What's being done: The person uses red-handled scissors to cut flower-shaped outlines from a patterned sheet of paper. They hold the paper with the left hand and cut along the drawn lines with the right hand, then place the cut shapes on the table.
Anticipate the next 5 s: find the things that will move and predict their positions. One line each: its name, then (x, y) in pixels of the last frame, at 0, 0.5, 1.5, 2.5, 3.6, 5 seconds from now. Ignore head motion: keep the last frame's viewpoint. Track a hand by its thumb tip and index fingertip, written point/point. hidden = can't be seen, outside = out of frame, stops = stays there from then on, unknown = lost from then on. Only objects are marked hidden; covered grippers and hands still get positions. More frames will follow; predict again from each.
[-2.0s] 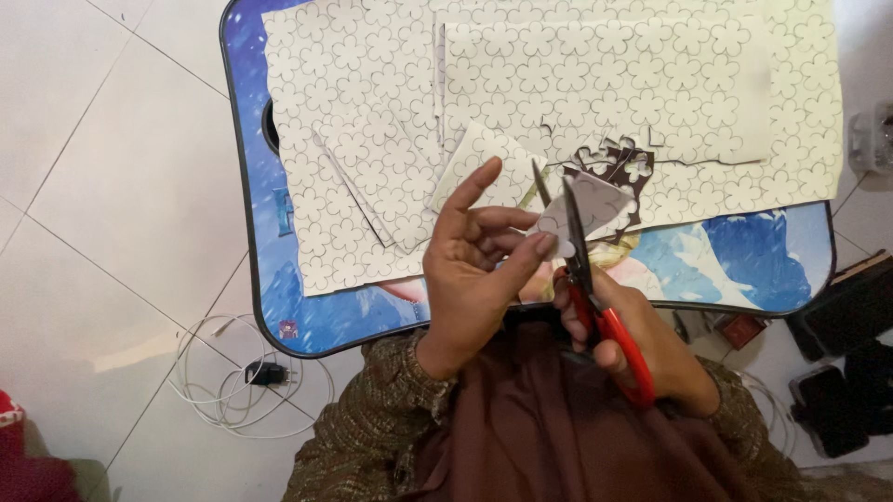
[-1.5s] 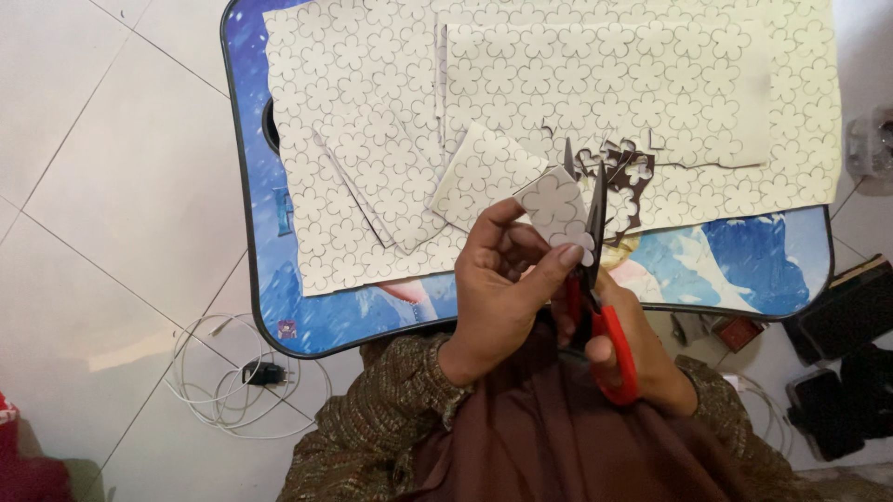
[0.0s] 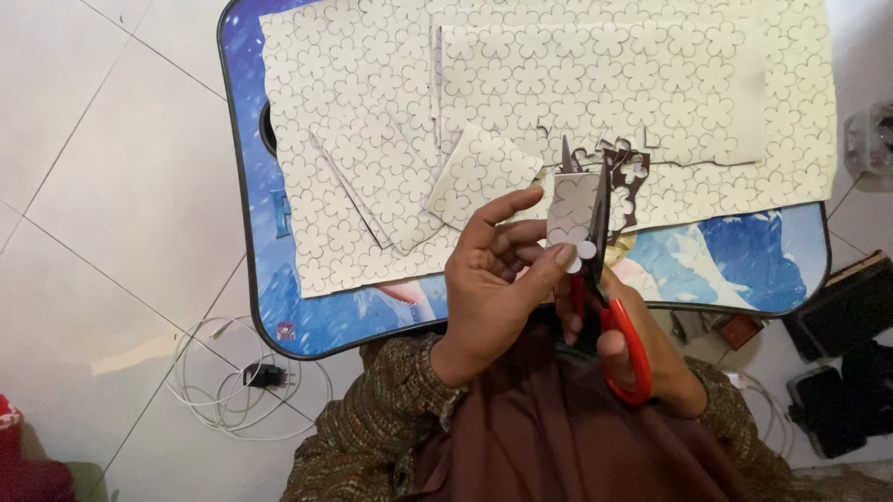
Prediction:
small piece of flower-patterned paper: (572, 208) (581, 207) (594, 225) (587, 247) (573, 253) (607, 207)
paper flower cutout: hidden (558, 241) (550, 239) (540, 232) (536, 238) (566, 243)
left hand: (559, 254)/(537, 194) (542, 242)/(517, 187) (554, 251)/(519, 181) (528, 236)/(487, 166) (528, 235)/(480, 159) (564, 256)/(555, 220)
right hand: (623, 339)/(555, 285) (615, 339)/(558, 286) (616, 347)/(556, 283) (609, 351)/(567, 318) (605, 356)/(570, 322) (595, 341)/(550, 268)

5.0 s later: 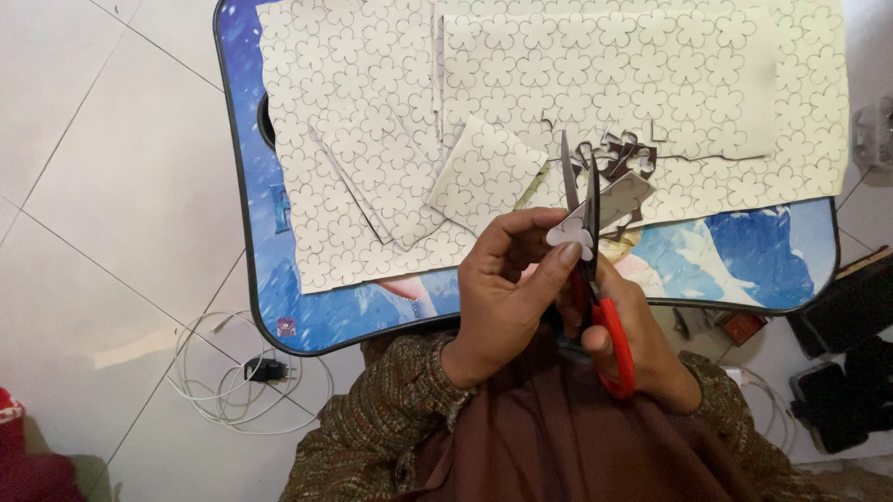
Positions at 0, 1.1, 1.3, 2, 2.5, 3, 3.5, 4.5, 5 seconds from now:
small piece of flower-patterned paper: (613, 202) (619, 228) (619, 227) (603, 244) (598, 243) (606, 253) (599, 247) (601, 236) (598, 237)
paper flower cutout: (571, 238) (570, 246) (568, 246) (552, 236) (542, 232) (555, 239) (549, 234) (554, 231) (556, 233)
left hand: (568, 252)/(559, 215) (563, 250)/(549, 202) (561, 250)/(547, 199) (543, 236)/(525, 188) (542, 238)/(504, 174) (555, 249)/(528, 182) (543, 242)/(512, 176) (548, 242)/(513, 173) (551, 243)/(518, 171)
right hand: (600, 339)/(553, 264) (633, 339)/(558, 264) (635, 341)/(561, 274) (628, 339)/(573, 306) (621, 347)/(576, 315) (628, 344)/(556, 278) (624, 346)/(577, 313) (618, 350)/(562, 288) (620, 348)/(570, 303)

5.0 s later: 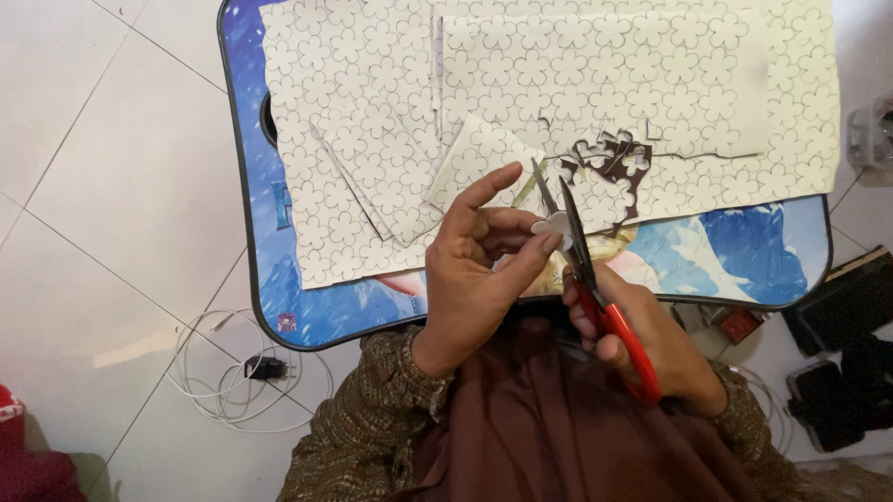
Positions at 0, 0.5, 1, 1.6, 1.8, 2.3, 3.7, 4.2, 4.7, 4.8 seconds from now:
red-handled scissors: (586, 283) (579, 285) (584, 280) (587, 279) (587, 277) (585, 277) (581, 280) (611, 261) stops
small piece of flower-patterned paper: (594, 234) hidden hidden (611, 231) (536, 208) (530, 197) (577, 223) (528, 213) (522, 195) (520, 192)
paper flower cutout: (553, 230) (551, 230) (555, 237) (571, 235) (575, 233) (567, 232) (548, 245) (497, 186) hidden hidden
left hand: (548, 240)/(515, 169) (535, 233)/(496, 164) (553, 249)/(524, 183) (565, 246)/(554, 246) (573, 245)/(558, 253) (560, 238)/(552, 209) (545, 242)/(532, 195) (494, 189)/(480, 151) (541, 225)/(545, 210) (556, 220)/(554, 206)
right hand: (615, 343)/(567, 301) (607, 352)/(578, 318) (614, 340)/(556, 287) (609, 342)/(548, 277) (600, 339)/(552, 276) (600, 341)/(549, 265) (606, 340)/(570, 306) (623, 318)/(587, 286) stops

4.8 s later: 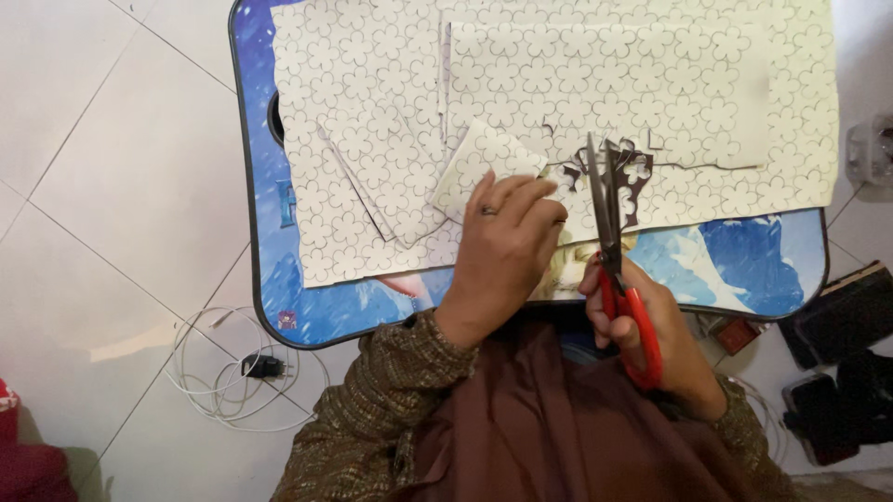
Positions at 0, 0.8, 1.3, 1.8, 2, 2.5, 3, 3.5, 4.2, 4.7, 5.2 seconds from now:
red-handled scissors: (613, 268) (587, 287) (641, 300) (600, 284) (602, 284) (599, 283) (597, 286) (590, 288) (583, 294) (587, 294) (603, 286)
small piece of flower-patterned paper: (522, 197) (512, 169) (510, 202) (563, 239) (564, 242) (562, 240) (558, 242) (544, 241) (536, 234) (545, 246) (577, 257)
left hand: (557, 226)/(556, 213) (495, 196)/(493, 166) (502, 212)/(449, 139) (557, 253)/(523, 163) (554, 254)/(525, 167) (555, 256)/(529, 167) (545, 249)/(519, 163) (527, 238)/(500, 160) (527, 231)/(495, 164) (543, 243)/(519, 171) (565, 253)/(541, 178)
right hand: (620, 323)/(585, 288) (594, 350)/(572, 302) (671, 373)/(611, 306) (620, 352)/(564, 270) (630, 354)/(561, 262) (626, 352)/(569, 293) (624, 356)/(582, 311) (616, 359)/(592, 326) (601, 366)/(596, 331) (616, 361)/(571, 316) (642, 349)/(570, 304)

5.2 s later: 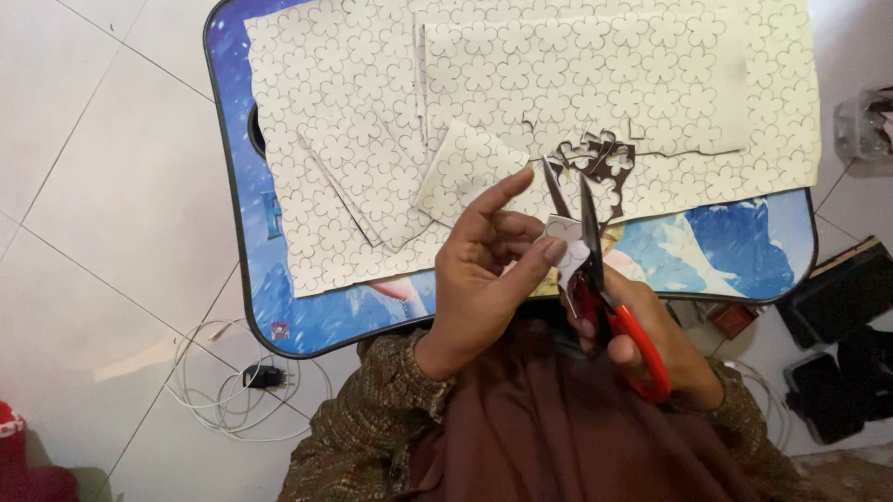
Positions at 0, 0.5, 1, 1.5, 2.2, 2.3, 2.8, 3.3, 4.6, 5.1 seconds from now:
small piece of flower-patterned paper: (567, 251) (587, 257) (579, 253) (582, 262) (555, 248) (540, 240) (551, 244) (548, 244) (549, 235) (550, 233)
left hand: (553, 248)/(527, 174) (576, 262)/(565, 234) (567, 250)/(557, 216) (571, 262)/(564, 223) (543, 239)/(528, 194) (537, 234)/(520, 186) (554, 242)/(537, 195) (546, 243)/(529, 191) (559, 249)/(520, 171) (563, 246)/(531, 171)
right hand: (633, 340)/(564, 298) (626, 348)/(571, 303) (619, 341)/(561, 281) (633, 350)/(563, 265) (623, 345)/(569, 307) (614, 347)/(571, 312) (621, 345)/(560, 290) (622, 346)/(560, 286) (618, 349)/(565, 282) (622, 344)/(567, 273)

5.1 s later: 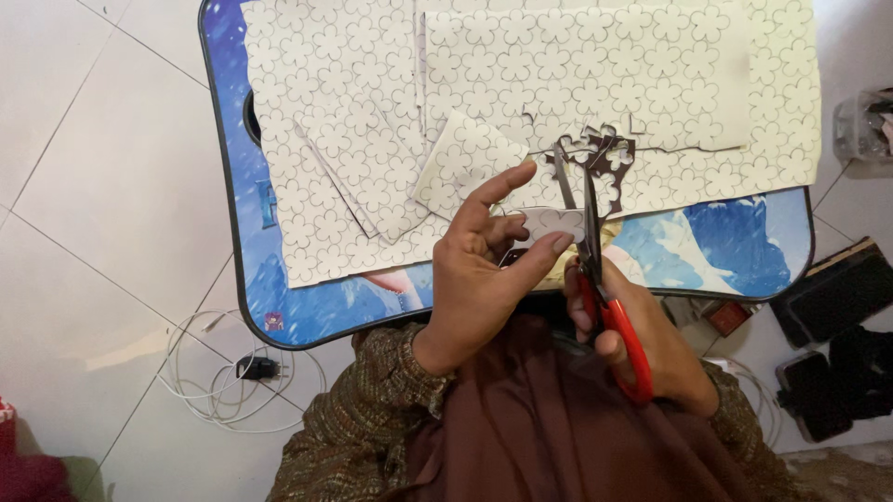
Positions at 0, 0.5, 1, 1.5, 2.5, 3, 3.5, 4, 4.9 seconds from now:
small piece of flower-patterned paper: (548, 227) (535, 214) (530, 220) (545, 221) (559, 226) (569, 239) (566, 239) (555, 231) (537, 223)
left hand: (561, 241)/(530, 165) (542, 235)/(503, 159) (523, 222)/(476, 149) (544, 244)/(507, 166) (566, 242)/(554, 210) (577, 257)/(566, 214) (570, 257)/(561, 211) (548, 247)/(533, 194) (552, 235)/(513, 161)
right hand: (618, 340)/(564, 268) (617, 345)/(574, 308) (608, 357)/(580, 325) (614, 346)/(559, 293) (603, 342)/(559, 288) (628, 340)/(562, 256) (634, 342)/(562, 279) (627, 340)/(567, 296) (609, 347)/(568, 304)

